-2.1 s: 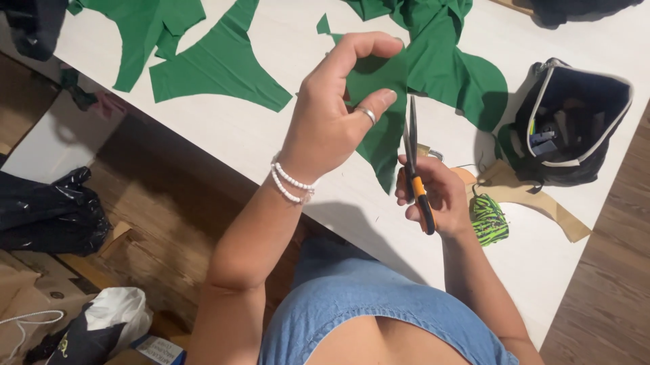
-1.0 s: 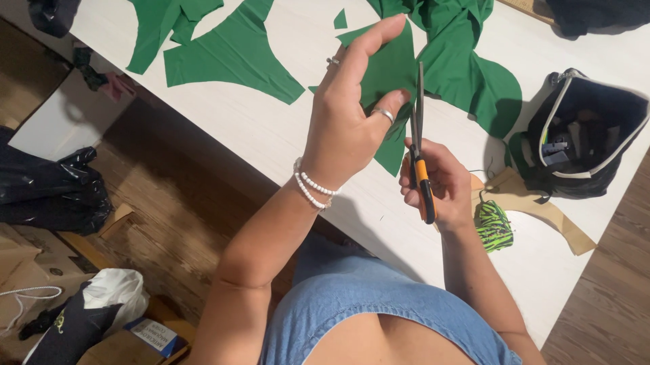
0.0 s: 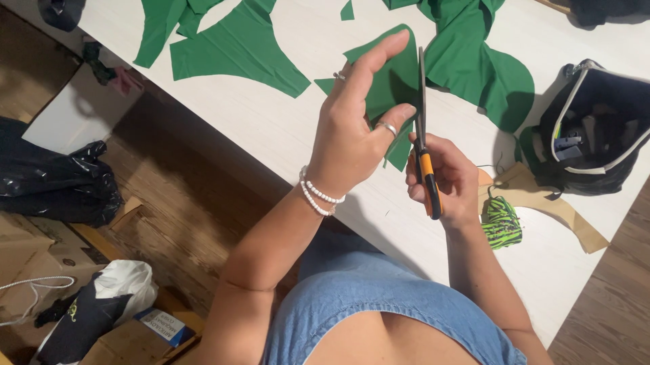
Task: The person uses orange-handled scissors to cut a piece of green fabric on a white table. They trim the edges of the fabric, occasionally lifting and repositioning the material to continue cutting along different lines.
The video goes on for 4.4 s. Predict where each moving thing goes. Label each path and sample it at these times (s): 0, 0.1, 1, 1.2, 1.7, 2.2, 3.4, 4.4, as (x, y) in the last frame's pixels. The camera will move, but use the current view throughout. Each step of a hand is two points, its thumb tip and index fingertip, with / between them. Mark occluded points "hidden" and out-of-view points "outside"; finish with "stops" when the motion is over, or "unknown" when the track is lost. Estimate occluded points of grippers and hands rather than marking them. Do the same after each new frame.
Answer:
orange-handled scissors: (424, 148) (423, 148) (423, 145) (424, 145) (422, 144) (419, 137) (463, 135) (463, 135)
narrow green fabric strip: (396, 77) (396, 79) (396, 81) (398, 82) (396, 85) (393, 90) (392, 154) (337, 132)
left hand: (407, 109)/(399, 42) (406, 110)/(400, 45) (396, 97)/(399, 56) (397, 99)/(396, 54) (394, 102)/(396, 58) (393, 106)/(393, 64) (385, 155)/(392, 125) (320, 140)/(324, 116)
right hand: (408, 189)/(413, 138) (408, 190)/(413, 137) (408, 185)/(413, 134) (408, 185)/(413, 134) (407, 185)/(411, 133) (406, 179)/(408, 130) (401, 173)/(398, 163) (362, 94)/(369, 69)

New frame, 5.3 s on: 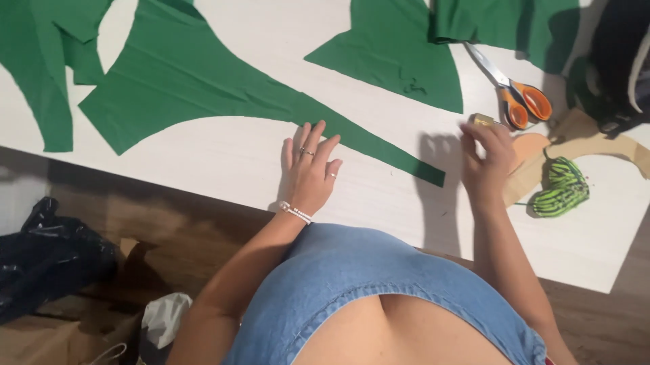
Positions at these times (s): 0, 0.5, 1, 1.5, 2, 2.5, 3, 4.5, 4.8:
narrow green fabric strip: (368, 142) (369, 143) (376, 147) (373, 170) (365, 180) (387, 161) (399, 155) (395, 156) (397, 150)
roughly triangular green fabric panel: (396, 53) (396, 53) (390, 45) (389, 101) (380, 109) stops
left hand: (339, 162)/(337, 137) (337, 162)/(340, 143) (367, 99)/(353, 63) (359, 159)/(348, 122) (305, 166)/(288, 159) (319, 142)/(303, 128) (326, 130)/(324, 114) (331, 130)/(324, 110) (330, 128)/(324, 109)
right hand: (464, 133)/(462, 126) (541, 130)/(543, 100) (427, 123)/(447, 90) (416, 186)/(422, 160) (442, 185)/(457, 192) (462, 176)/(483, 175) (475, 178)/(494, 167) (479, 180)/(495, 167) (489, 172)/(505, 163)

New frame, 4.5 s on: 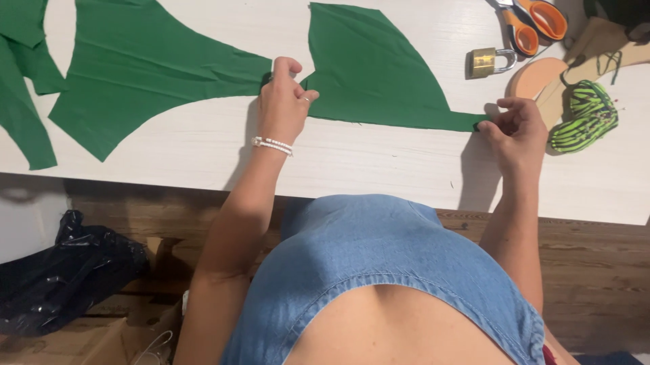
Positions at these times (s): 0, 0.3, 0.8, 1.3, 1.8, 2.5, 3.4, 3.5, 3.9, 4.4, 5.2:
orange-handled scissors: (518, 14) (518, 14) (518, 14) (518, 14) (518, 14) (508, 8) (525, 7) (522, 4) (597, 98) (537, 146) (537, 176)
narrow green fabric strip: (386, 114) (387, 106) (386, 114) (385, 112) (386, 108) (407, 87) stops
left hand: (310, 96)/(297, 75) (309, 94)/(297, 73) (308, 97)/(298, 74) (309, 97)/(298, 73) (308, 91)/(298, 64) (279, 131)/(282, 121) (449, 231)/(451, 224) (452, 236)/(454, 229) (471, 216)/(474, 207) (477, 171)/(456, 153) (483, 162)/(484, 157)
right hand: (482, 124)/(499, 106) (493, 114)/(510, 100) (483, 122)/(499, 107) (482, 121)/(497, 107) (485, 115)/(500, 101) (522, 27)/(527, 15) (533, 36)/outside (536, 39)/outside (627, 85)/(601, 109) (570, 158)/(538, 139) (556, 207)/(533, 170)

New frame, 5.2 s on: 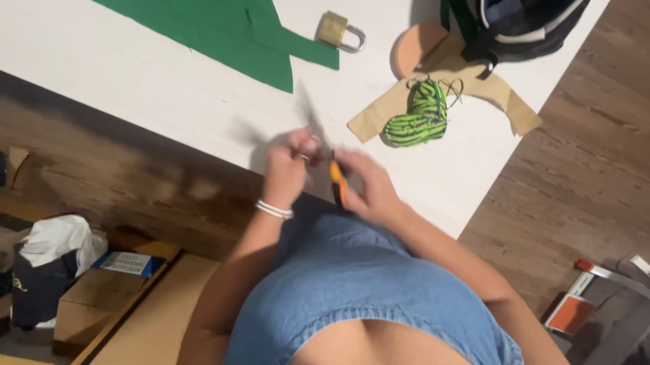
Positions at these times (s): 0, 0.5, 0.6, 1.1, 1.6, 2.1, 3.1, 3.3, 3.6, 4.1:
orange-handled scissors: (332, 158) (350, 139) (342, 137) (332, 125) (341, 123) (331, 123) (332, 115) (330, 116) (347, 127) (323, 117)
left hand: (311, 141)/(316, 138) (270, 126)/(271, 113) (264, 126)/(264, 109) (273, 125)/(264, 103) (275, 120)/(270, 98) (276, 122)/(273, 101) (259, 104)/(276, 92) (249, 103)/(275, 88) (245, 105)/(277, 89) (249, 112)/(280, 94)
right hand: (340, 195)/(337, 155) (364, 168)/(356, 136) (361, 160)/(352, 138) (355, 146)/(341, 126) (363, 149)/(351, 126) (356, 147)/(341, 125) (365, 137)/(344, 114) (361, 140)/(344, 116) (383, 143)/(359, 125) (357, 133)/(336, 118)

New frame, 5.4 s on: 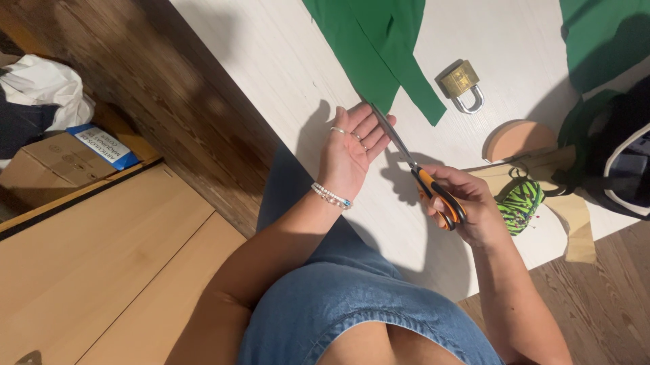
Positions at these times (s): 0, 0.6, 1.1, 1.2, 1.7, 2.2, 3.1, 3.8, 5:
left hand: (337, 108)/(373, 102) (339, 110)/(369, 107) (370, 132)/(370, 106) (364, 129)/(361, 107) (371, 112)/(374, 107) (362, 114)/(364, 106) (363, 118)/(363, 113) (364, 120)/(371, 109) (368, 114)/(371, 113)
right hand: (431, 202)/(421, 169) (446, 196)/(424, 170) (435, 204)/(420, 175) (436, 205)/(420, 177) (443, 206)/(426, 177) (433, 198)/(419, 170) (430, 198)/(417, 170) (425, 200)/(417, 169) (423, 198)/(417, 170)

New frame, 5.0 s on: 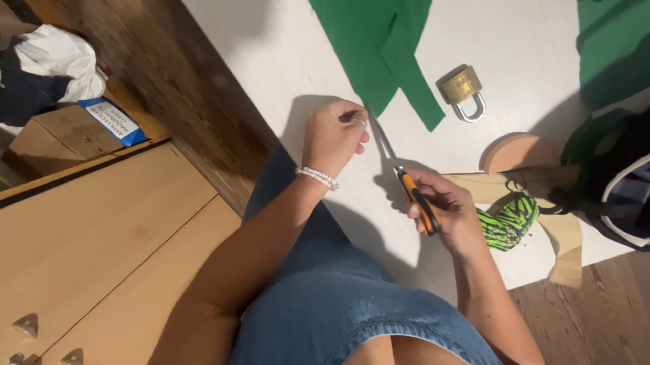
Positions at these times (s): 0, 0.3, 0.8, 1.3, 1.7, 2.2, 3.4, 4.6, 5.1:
orange-handled scissors: (399, 170) (400, 175) (403, 168) (415, 185) (405, 181) (396, 166) (391, 179) (383, 166) (380, 158)
left hand: (363, 117)/(367, 115) (365, 115)/(369, 117) (362, 121)/(370, 123) (357, 125)/(362, 124) (351, 122)/(358, 122) (347, 122)/(354, 119) (352, 125)/(360, 126) (351, 133)/(360, 131) (355, 140)/(359, 136)
right hand: (411, 208)/(409, 178) (401, 215)/(406, 180) (414, 205)/(409, 172) (433, 221)/(422, 190) (424, 216)/(412, 185) (413, 203)/(404, 171) (397, 219)/(399, 185) (391, 205)/(390, 173) (392, 195)/(389, 163)

